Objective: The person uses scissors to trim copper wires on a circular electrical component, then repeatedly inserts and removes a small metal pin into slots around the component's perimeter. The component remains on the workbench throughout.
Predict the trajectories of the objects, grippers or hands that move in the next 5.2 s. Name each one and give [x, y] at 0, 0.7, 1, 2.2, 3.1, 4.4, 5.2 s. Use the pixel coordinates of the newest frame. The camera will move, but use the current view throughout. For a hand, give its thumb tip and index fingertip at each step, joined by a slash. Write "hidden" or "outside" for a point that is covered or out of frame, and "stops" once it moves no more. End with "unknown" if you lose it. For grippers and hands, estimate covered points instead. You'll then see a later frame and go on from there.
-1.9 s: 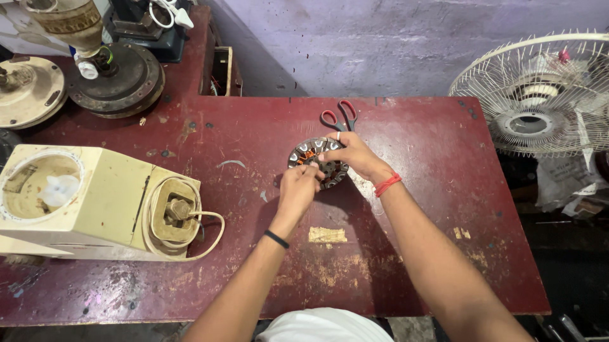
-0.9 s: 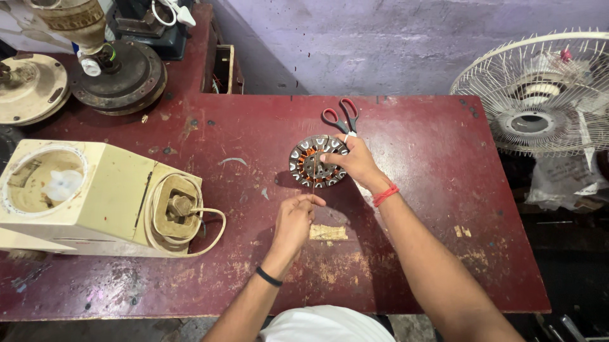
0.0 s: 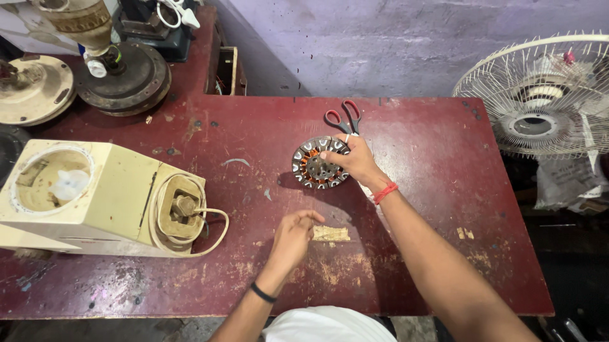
thin copper wire strand: [315, 199] [318, 176] [312, 188] [307, 190] [324, 233] [325, 153] [320, 156]
left hand: [308, 223]/[322, 225] [316, 187]/[327, 184] [308, 212]/[319, 214] [299, 207]/[308, 205] [309, 221]/[316, 230] [315, 145]/[322, 160] [315, 155]/[323, 170]
right hand: [325, 154]/[324, 148] [321, 153]/[323, 152] [321, 151]/[323, 150] [322, 153]/[323, 150] [319, 170]/[315, 158] [331, 152]/[333, 150] [326, 155]/[322, 138]

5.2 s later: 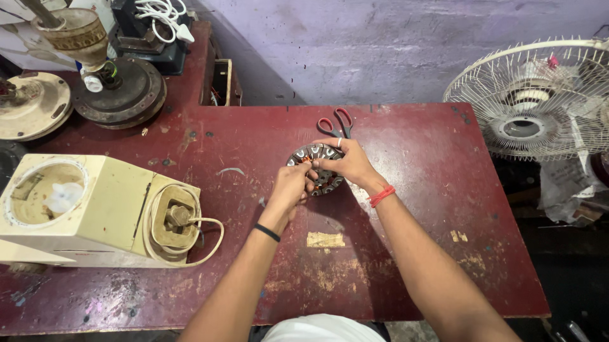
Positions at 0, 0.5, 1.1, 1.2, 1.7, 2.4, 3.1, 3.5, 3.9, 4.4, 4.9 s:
thin copper wire strand: [311, 164] [310, 180] [307, 193] [307, 195] [310, 203] [302, 253] [314, 167] [302, 198] [283, 257] [295, 204] [309, 197]
left hand: [306, 163]/[314, 178] [306, 189]/[313, 204] [306, 211]/[310, 230] [307, 212]/[310, 232] [313, 223]/[314, 243] [300, 278]/[293, 289] [305, 170]/[315, 172] [296, 219]/[305, 221] [277, 285]/[285, 290] [289, 225]/[286, 212] [308, 207]/[313, 203]
right hand: [317, 163]/[313, 146] [315, 169]/[314, 154] [315, 167]/[315, 152] [314, 167]/[315, 153] [314, 162]/[315, 158] [318, 163]/[315, 151] [316, 161]/[316, 156] [315, 161]/[316, 156] [315, 161]/[316, 156] [315, 161]/[316, 151] [314, 177]/[309, 165]

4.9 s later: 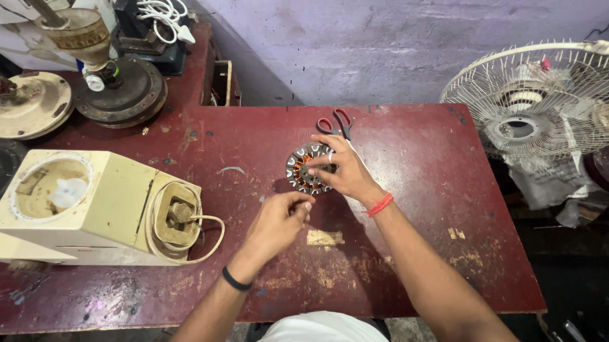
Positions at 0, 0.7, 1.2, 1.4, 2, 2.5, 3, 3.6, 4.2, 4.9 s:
thin copper wire strand: [308, 195] [307, 160] [309, 156] [310, 154] [309, 155] [309, 159] [308, 171] [308, 175] [306, 189] [304, 186]
left hand: [307, 204]/[311, 200] [302, 158]/[297, 159] [306, 152]/[299, 156] [306, 153]/[300, 158] [305, 151]/[299, 155] [306, 157]/[300, 162] [307, 176]/[303, 172] [303, 183]/[311, 182] [303, 198]/[310, 197] [300, 196]/[306, 195]
right hand: [313, 175]/[308, 163] [317, 161]/[324, 151] [318, 154]/[318, 140] [319, 151]/[319, 139] [315, 155]/[314, 138] [313, 160]/[310, 155] [316, 166]/[313, 151] [314, 164]/[312, 151] [312, 167]/[310, 152] [316, 161]/[318, 151]

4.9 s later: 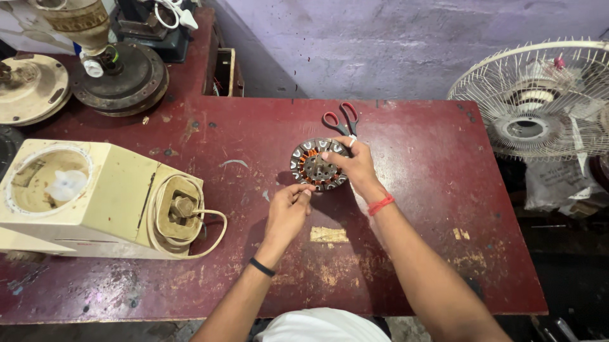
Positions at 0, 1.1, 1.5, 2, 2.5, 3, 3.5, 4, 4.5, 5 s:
thin copper wire strand: [312, 181] [294, 232] [309, 163] [319, 158] [317, 169] [297, 230] [279, 275] [310, 244] [317, 157] [321, 153]
left hand: [307, 192]/[314, 190] [288, 248]/[294, 246] [304, 166]/[301, 170] [322, 158]/[319, 165] [311, 181]/[314, 182] [289, 257]/[291, 256] [268, 303]/[270, 294] [298, 241]/[306, 240] [307, 158]/[313, 163] [315, 150]/[320, 159]
right hand: [324, 156]/[327, 146] [321, 161]/[322, 149] [322, 155]/[323, 149] [324, 154]/[326, 150] [325, 156]/[327, 150] [325, 156]/[327, 150] [324, 156]/[326, 148] [317, 172]/[313, 162] [327, 156]/[326, 151] [329, 154]/[336, 128]

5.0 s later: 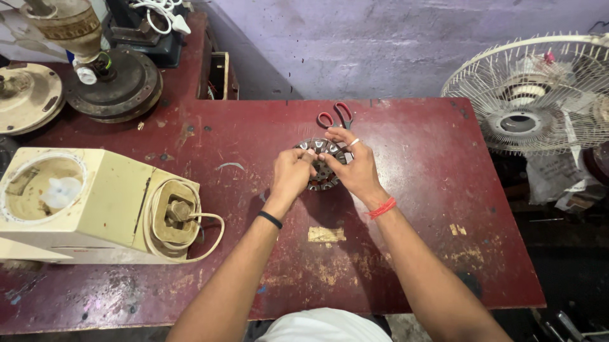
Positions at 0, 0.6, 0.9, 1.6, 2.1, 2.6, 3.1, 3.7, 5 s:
thin copper wire strand: [316, 155] [314, 153] [313, 155] [309, 176] [305, 184] [308, 187] [306, 199] [293, 231] [313, 166]
left hand: [310, 152]/[316, 161] [311, 151]/[317, 164] [310, 152]/[315, 165] [305, 181]/[311, 192] [298, 204]/[308, 204] [301, 209]/[311, 209] [298, 219]/[308, 218] [287, 254]/[295, 253] [309, 173]/[315, 174]
right hand: [324, 156]/[329, 130] [321, 156]/[322, 132] [320, 158]/[320, 140] [318, 165]/[319, 149] [316, 165]/[318, 149] [316, 163]/[318, 150] [317, 159]/[319, 154] stops

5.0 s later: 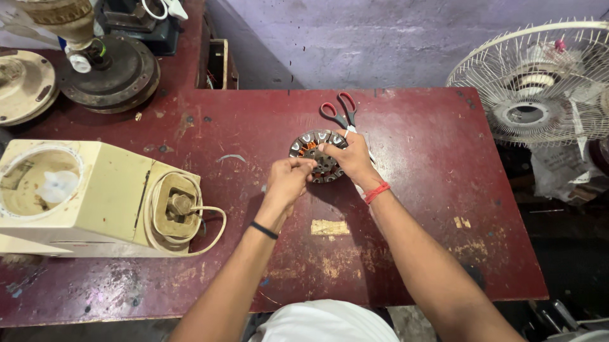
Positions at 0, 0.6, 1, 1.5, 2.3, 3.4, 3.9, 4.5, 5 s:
thin copper wire strand: [315, 157] [273, 250] [304, 166] [315, 156] [265, 258] [286, 237] [302, 240] [308, 145] [315, 147]
left hand: [310, 165]/[316, 165] [257, 285]/[259, 288] [298, 176]/[295, 175] [308, 164]/[314, 166] [252, 284]/[255, 275] [275, 253]/[283, 254] [294, 251]/[297, 257] [297, 148]/[304, 153] [308, 142]/[313, 149]
right hand: [321, 146]/[322, 142] [321, 147]/[323, 142] [322, 148]/[321, 138] [322, 145]/[322, 140] [321, 147]/[323, 143] [321, 148]/[322, 143] [319, 157]/[316, 146] [322, 150]/[327, 142] [323, 149]/[335, 125]

